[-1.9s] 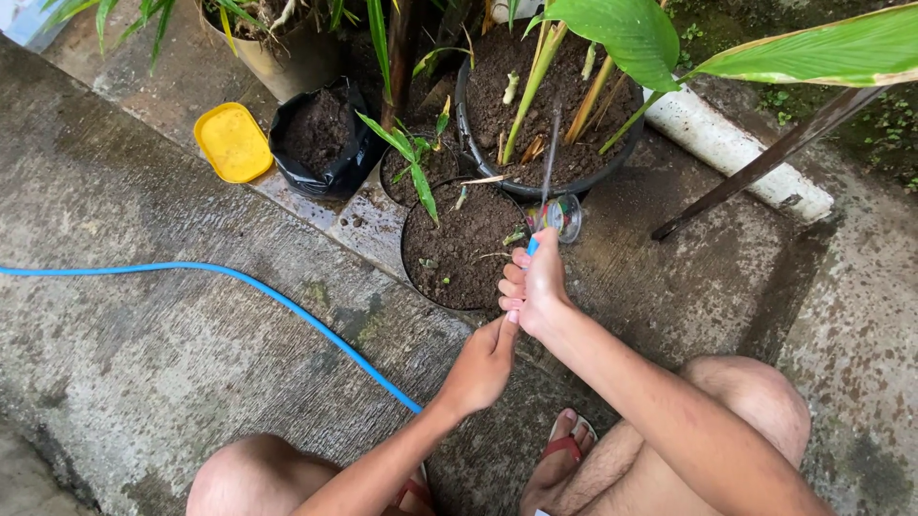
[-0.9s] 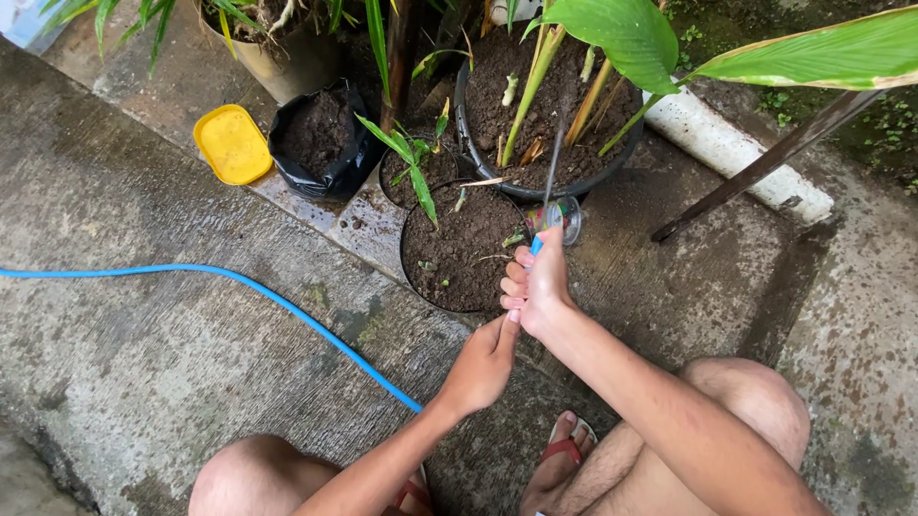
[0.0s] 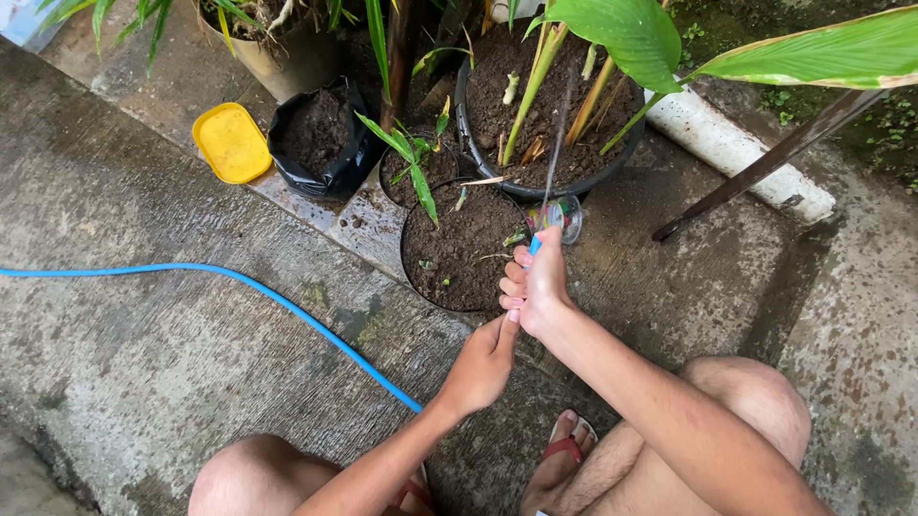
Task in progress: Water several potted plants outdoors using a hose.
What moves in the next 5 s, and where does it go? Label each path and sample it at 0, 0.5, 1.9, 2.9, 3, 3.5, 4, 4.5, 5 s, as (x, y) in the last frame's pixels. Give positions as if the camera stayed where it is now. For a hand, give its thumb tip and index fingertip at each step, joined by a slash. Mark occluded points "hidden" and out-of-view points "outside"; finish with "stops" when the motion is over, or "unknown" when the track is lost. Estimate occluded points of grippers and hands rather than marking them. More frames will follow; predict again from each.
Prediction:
blue garden hose: (534, 247) (535, 248) (538, 251) (517, 251) (512, 251) (506, 254) (501, 255) (498, 256) (492, 258)
left hand: (516, 316)/(514, 344) (515, 316)/(515, 342) (517, 320)/(519, 338) (520, 320)/(523, 354) (518, 321)/(523, 356) (522, 321)/(529, 359) (523, 320)/(532, 357) (526, 322)/(536, 358) (532, 321)/(545, 352)
right hand: (542, 229)/(532, 263) (540, 230)/(533, 264) (541, 237)/(536, 267) (516, 236)/(524, 268) (511, 238)/(520, 269) (503, 243)/(515, 271) (496, 243)/(512, 270) (491, 246)/(509, 274) (483, 247)/(507, 275)

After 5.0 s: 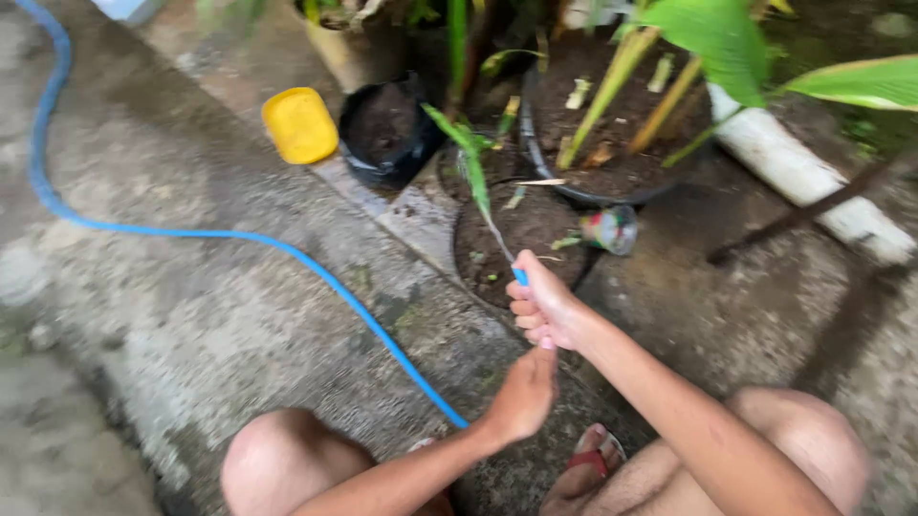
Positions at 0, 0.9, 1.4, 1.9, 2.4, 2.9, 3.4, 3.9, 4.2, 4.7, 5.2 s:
left hand: (547, 344)/(553, 378) (551, 344)/(557, 379) (551, 344)/(557, 378) (549, 344)/(556, 379) (550, 346)/(557, 379) (550, 345)/(555, 377) (549, 344)/(555, 378) (551, 344)/(556, 375) (551, 338)/(556, 370) (549, 334)/(554, 361) (549, 332)/(555, 352)
right hand: (515, 265)/(533, 295) (509, 270)/(529, 296) (508, 270)/(528, 296) (506, 271)/(526, 296) (507, 271)/(525, 297) (506, 271)/(526, 297) (509, 270)/(529, 296) (511, 267)/(531, 294) (513, 262)/(532, 290) (524, 235)/(535, 285) (535, 227)/(536, 284)

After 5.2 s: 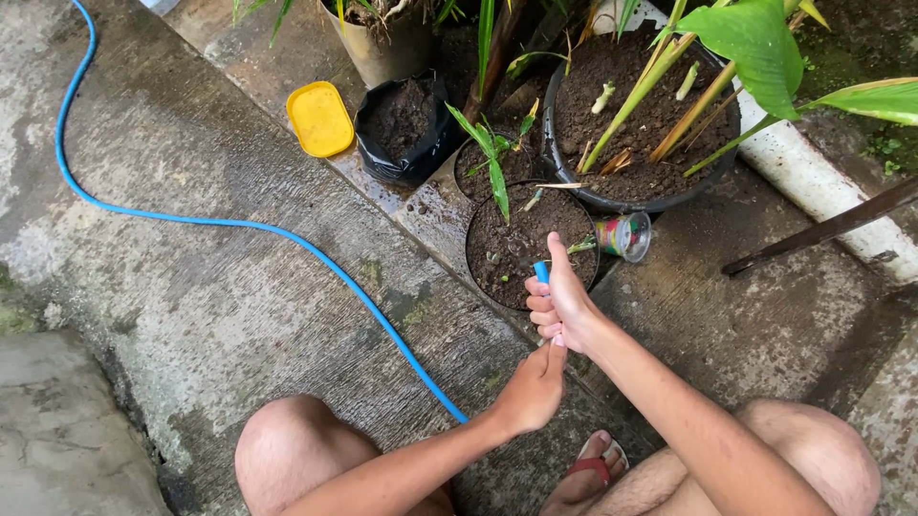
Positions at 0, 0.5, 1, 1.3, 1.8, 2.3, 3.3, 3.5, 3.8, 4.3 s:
right hand: (557, 235)/(552, 290) (554, 234)/(552, 289) (555, 234)/(554, 288) (552, 236)/(553, 288) (548, 246)/(553, 290) (550, 255)/(553, 289) (549, 262)/(553, 294) stops

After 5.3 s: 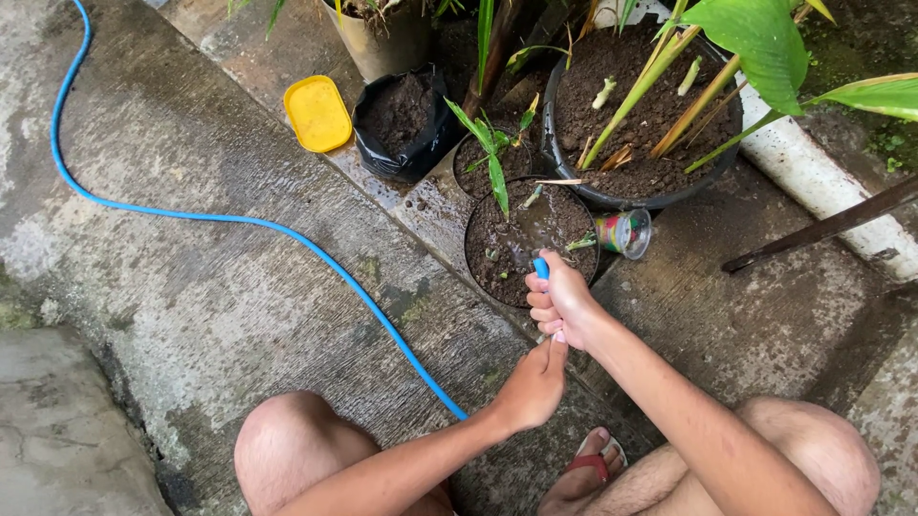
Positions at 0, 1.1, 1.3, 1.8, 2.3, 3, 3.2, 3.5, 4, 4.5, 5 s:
blue garden hose: (541, 268) (544, 260) (543, 258) (537, 213) (540, 212) (535, 221) stops
left hand: (561, 337)/(563, 362) (552, 319)/(554, 356) (544, 300)/(548, 335) (535, 275)/(545, 305) (532, 273)/(550, 305) (528, 278)/(551, 302) stops
right hand: (545, 254)/(549, 286) (550, 243)/(538, 271) (543, 237)/(520, 249) (540, 233)/(521, 261) (542, 233)/(525, 264) (536, 241)/(521, 271) stops

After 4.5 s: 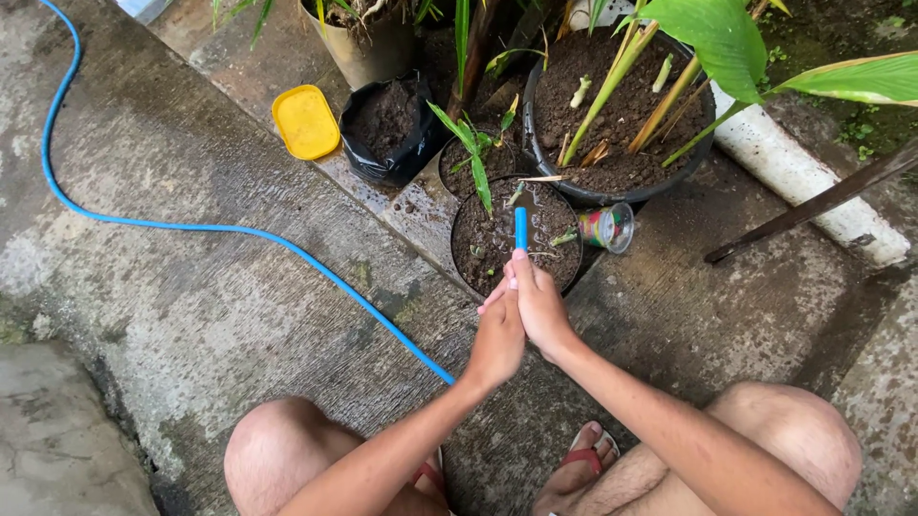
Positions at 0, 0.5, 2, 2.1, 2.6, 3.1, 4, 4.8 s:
blue garden hose: (521, 231) (520, 233) (525, 236) (524, 236) (523, 236) (522, 235) (454, 190) (466, 192)
left hand: (513, 288)/(532, 308) (511, 290)/(532, 310) (515, 292)/(535, 313) (516, 292)/(535, 313) (513, 293)/(532, 316) (512, 292)/(532, 313) (443, 215)/(457, 240) (455, 218)/(465, 245)
right hand: (521, 252)/(510, 286) (519, 253)/(509, 286) (523, 255)/(512, 289) (523, 255)/(513, 289) (522, 255)/(511, 287) (520, 255)/(510, 288) (456, 317)/(454, 294) (440, 344)/(434, 335)

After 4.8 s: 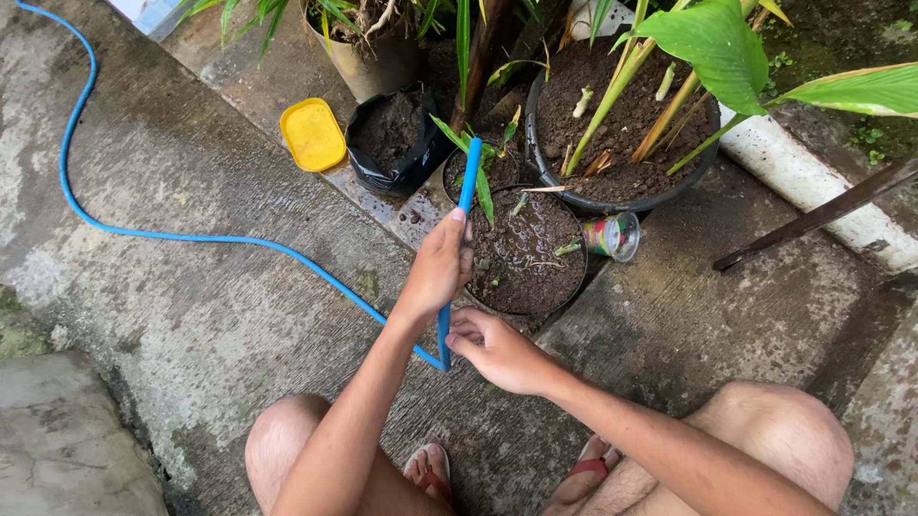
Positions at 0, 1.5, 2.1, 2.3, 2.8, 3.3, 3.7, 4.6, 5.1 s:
blue garden hose: (468, 186) (320, 110) (385, 52) outside outside outside outside outside outside
left hand: (457, 213)/(469, 240) (319, 132)/(342, 154) (393, 89)/(427, 105) (400, 2)/(434, 25) outside outside outside outside outside
right hand: (447, 341)/(442, 332) (426, 353)/(426, 326) (444, 89)/(434, 89) outside/(383, 12) outside outside outside outside outside

